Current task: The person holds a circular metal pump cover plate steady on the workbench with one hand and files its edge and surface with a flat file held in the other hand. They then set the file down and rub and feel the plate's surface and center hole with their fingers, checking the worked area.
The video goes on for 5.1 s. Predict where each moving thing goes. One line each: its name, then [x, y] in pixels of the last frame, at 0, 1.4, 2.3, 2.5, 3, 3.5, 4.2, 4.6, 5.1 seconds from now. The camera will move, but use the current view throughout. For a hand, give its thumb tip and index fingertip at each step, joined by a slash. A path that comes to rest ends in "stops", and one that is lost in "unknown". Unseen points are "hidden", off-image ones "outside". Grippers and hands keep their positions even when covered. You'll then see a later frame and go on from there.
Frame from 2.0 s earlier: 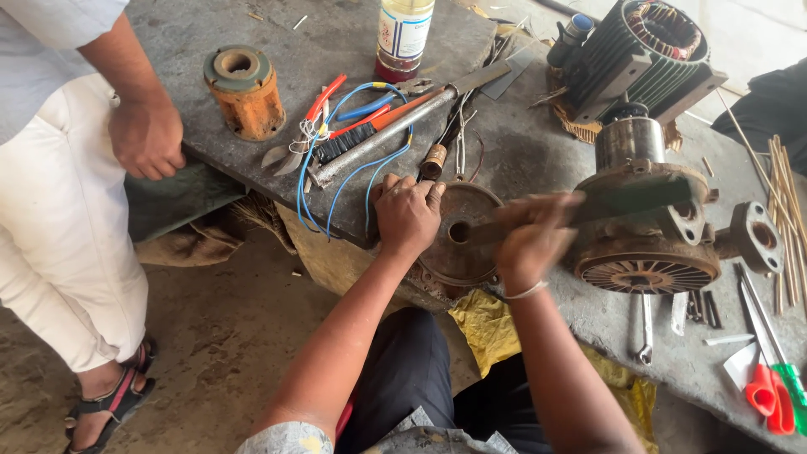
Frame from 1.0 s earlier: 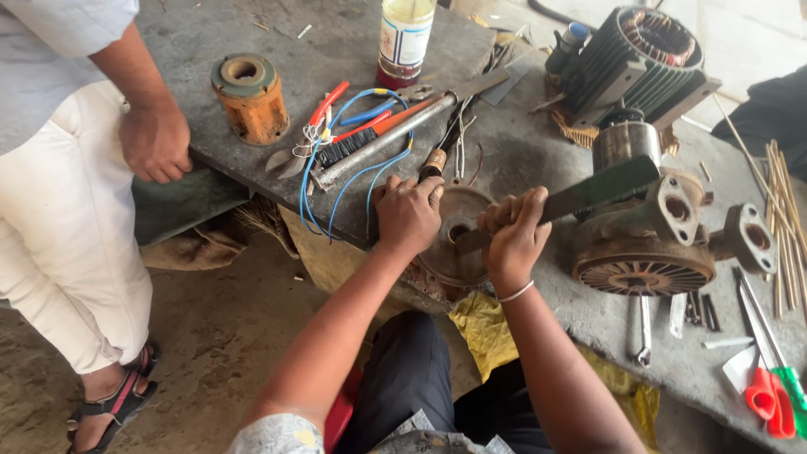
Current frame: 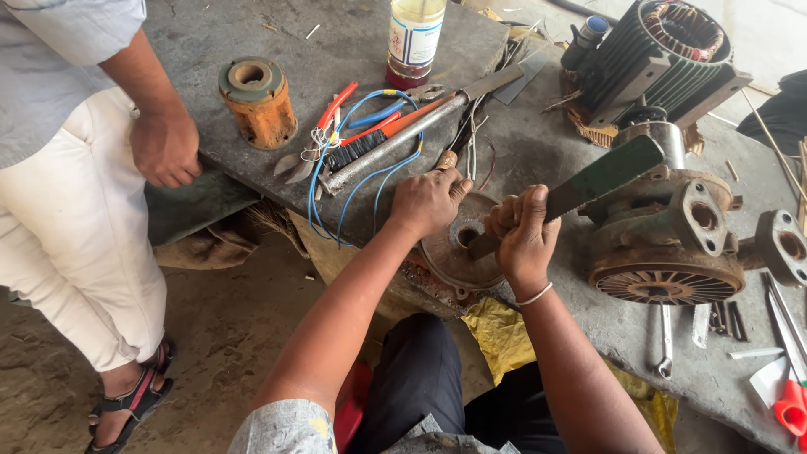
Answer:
flat metal file with green end: [565, 198] [606, 204] [571, 214] [618, 215] [631, 234] [618, 314] [563, 172] [562, 183] [612, 181]
left hand: [470, 182]/[455, 182] [467, 184]/[459, 186] [466, 185]/[459, 186] [465, 185]/[458, 186] [466, 184]/[459, 185] [444, 182]/[441, 184] [452, 191]/[442, 189] stops
right hand: [541, 190]/[524, 218] [588, 192]/[554, 219] [575, 189]/[547, 219] [601, 194]/[564, 223] [605, 216]/[570, 243] [611, 298]/[587, 294] [553, 182]/[541, 179] [558, 182]/[532, 180] [596, 173]/[558, 202]

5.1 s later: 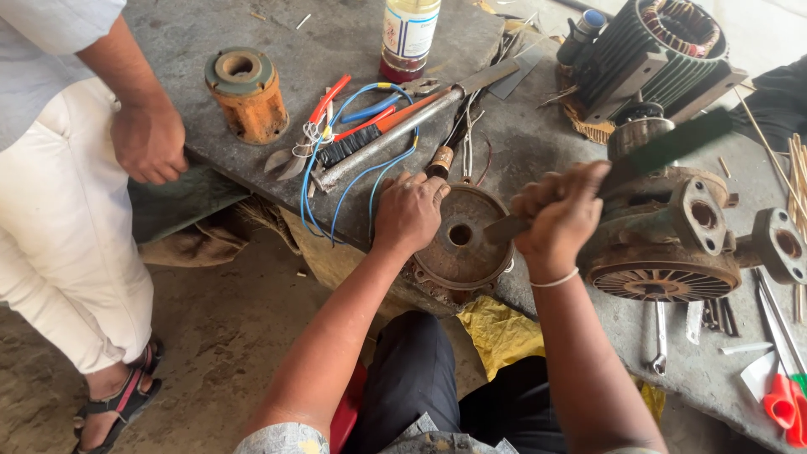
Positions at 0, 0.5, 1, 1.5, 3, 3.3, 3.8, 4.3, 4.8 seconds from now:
flat metal file with green end: [608, 178] [594, 184] [583, 187] [565, 191] [558, 181] [580, 179] [576, 180] [577, 176] [587, 177]
right hand: [593, 169]/[554, 198] [580, 177]/[545, 205] [576, 177]/[543, 203] [563, 184]/[528, 199] [548, 177]/[516, 198] [562, 171]/[532, 200] [559, 172]/[525, 202] [562, 169]/[531, 200] [569, 169]/[539, 200]

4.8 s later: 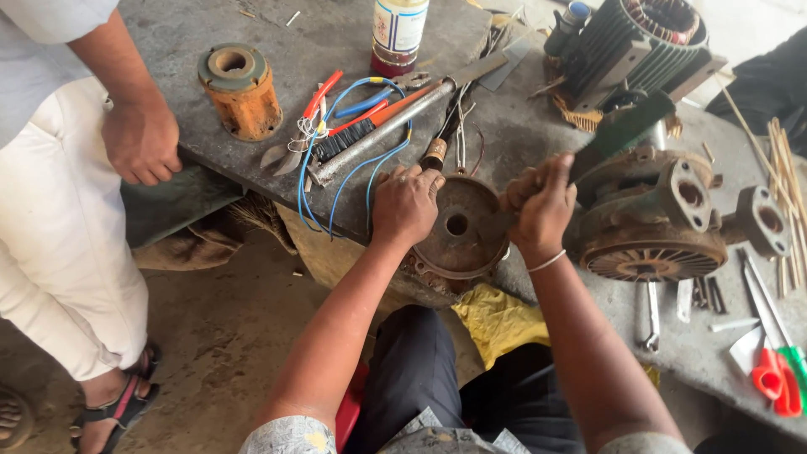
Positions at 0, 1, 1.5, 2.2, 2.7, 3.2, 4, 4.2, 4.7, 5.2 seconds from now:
flat metal file with green end: [577, 165] [547, 178] [531, 176] [467, 286] [396, 260] [329, 235] [308, 253] [323, 241] [350, 217] [311, 227]
round rusty pump cover plate: [456, 226] [457, 226] [452, 224] [448, 230] [442, 228] [434, 231] stops
left hand: [440, 179]/[436, 179] [440, 179]/[437, 178] [444, 171]/[439, 173] [436, 305]/[445, 273] [385, 252]/[393, 215] [364, 230]/[401, 214] [365, 243]/[391, 222] [370, 236]/[407, 214] [382, 222]/[415, 204] [372, 229]/[402, 212]
right hand: [559, 158]/[531, 190] [534, 163]/[504, 193] [532, 166]/[505, 191] [476, 318]/[493, 305] [442, 293]/[492, 210] [430, 292]/[484, 209] stops

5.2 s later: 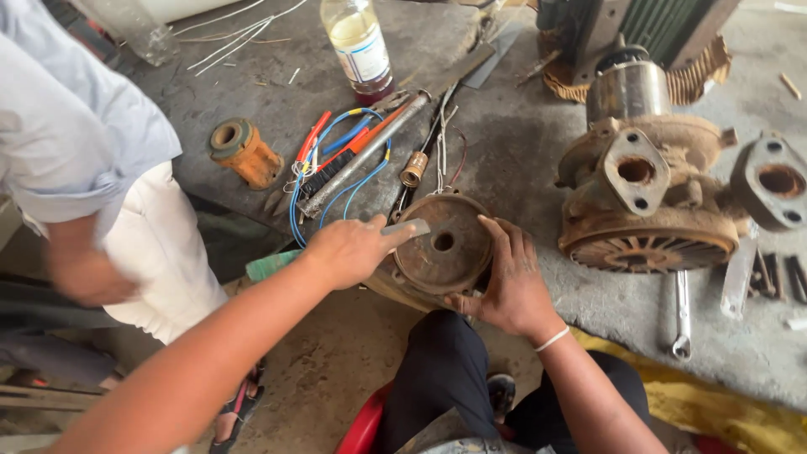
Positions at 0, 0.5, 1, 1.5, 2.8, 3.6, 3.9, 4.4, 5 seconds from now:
flat metal file with green end: [338, 248] [367, 240] [353, 239] [372, 228] [385, 240] [382, 248] [368, 246] [525, 264] [587, 291]
round rusty pump cover plate: [444, 242] [445, 241] [444, 242] [445, 239] [448, 232] [450, 221] [453, 218] [461, 226] [485, 228]
left hand: [394, 243]/[423, 222] [403, 245]/[428, 218] [406, 244]/[432, 220] [422, 234]/[443, 213] [427, 231]/[457, 201] [432, 240]/[454, 213] [407, 230]/[412, 197] [467, 264]/[468, 248] [458, 286]/[438, 191]
right hand: [447, 298]/[489, 214] [448, 300]/[491, 212] [447, 299]/[490, 212] [449, 297]/[491, 210] [444, 289]/[491, 206] [448, 272]/[495, 195] [457, 269]/[501, 184] [508, 286]/[516, 242] [530, 296]/[503, 259]

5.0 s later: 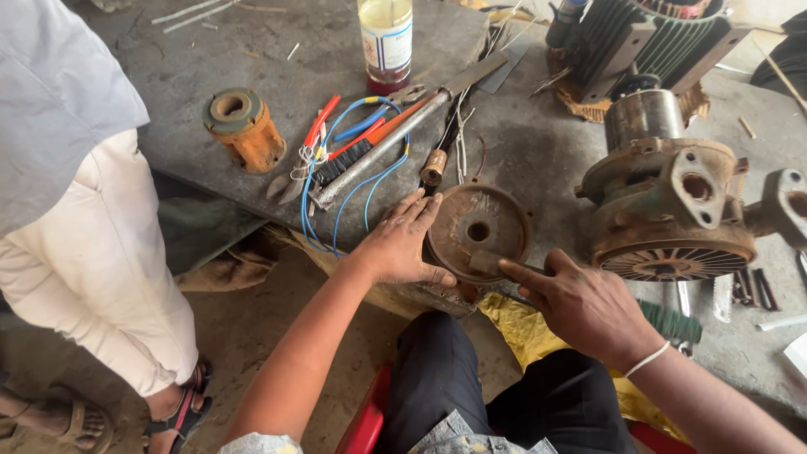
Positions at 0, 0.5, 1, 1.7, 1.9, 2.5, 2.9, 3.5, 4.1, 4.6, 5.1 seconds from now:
flat metal file with green end: [584, 295] [589, 314] [555, 292] [602, 304] [565, 285] [562, 271] [574, 281] [571, 282] [565, 273] [557, 277] [605, 305]
left hand: [449, 289]/[432, 192] [459, 298]/[432, 196] [459, 295]/[429, 192] [470, 296]/[432, 190] [470, 302]/[432, 193] [472, 300]/[432, 191] [473, 297]/[433, 191] [474, 296]/[435, 191] [472, 295]/[432, 188] [469, 296]/[433, 192] [476, 298]/[436, 193]
right hand: [528, 299]/[503, 263] [513, 302]/[474, 262] [509, 287]/[466, 249] [516, 297]/[494, 266] [498, 277]/[472, 242] [509, 263]/[474, 234] [511, 271]/[478, 239] [504, 274]/[477, 240] [499, 271]/[468, 242] [495, 268]/[458, 241] [508, 279]/[479, 246]

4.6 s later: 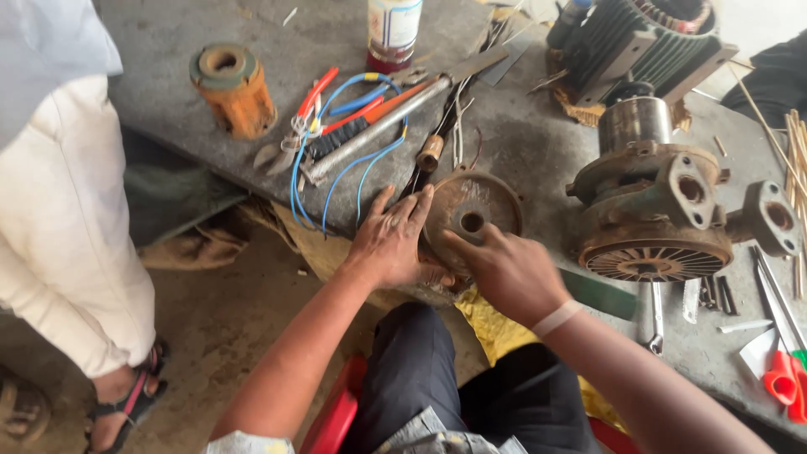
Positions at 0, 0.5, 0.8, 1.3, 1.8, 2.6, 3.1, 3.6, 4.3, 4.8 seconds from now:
flat metal file with green end: [540, 272] [581, 303] [573, 293] [571, 296] [557, 291] [556, 287] [554, 290] [565, 299] [553, 293] [529, 287]
round rusty pump cover plate: [472, 222] [476, 223] [478, 221] [477, 221] [475, 219] [475, 220] [471, 224] [466, 228] [458, 228] [454, 228]
left hand: [451, 287]/[423, 181] [457, 289]/[425, 182] [458, 287]/[427, 179] [458, 287]/[427, 179] [465, 283]/[422, 183] [470, 284]/[423, 187] [464, 291]/[417, 194] [457, 298]/[411, 199] [446, 298]/[403, 201] [442, 295]/[400, 197]
right hand: [479, 260]/[445, 231] [490, 273]/[464, 238] [495, 267]/[470, 235] [497, 269]/[471, 235] [501, 269]/[475, 230] [494, 272]/[468, 234] [491, 279]/[448, 244] [486, 288]/[443, 255] [468, 286]/[438, 259] [470, 283]/[436, 244]

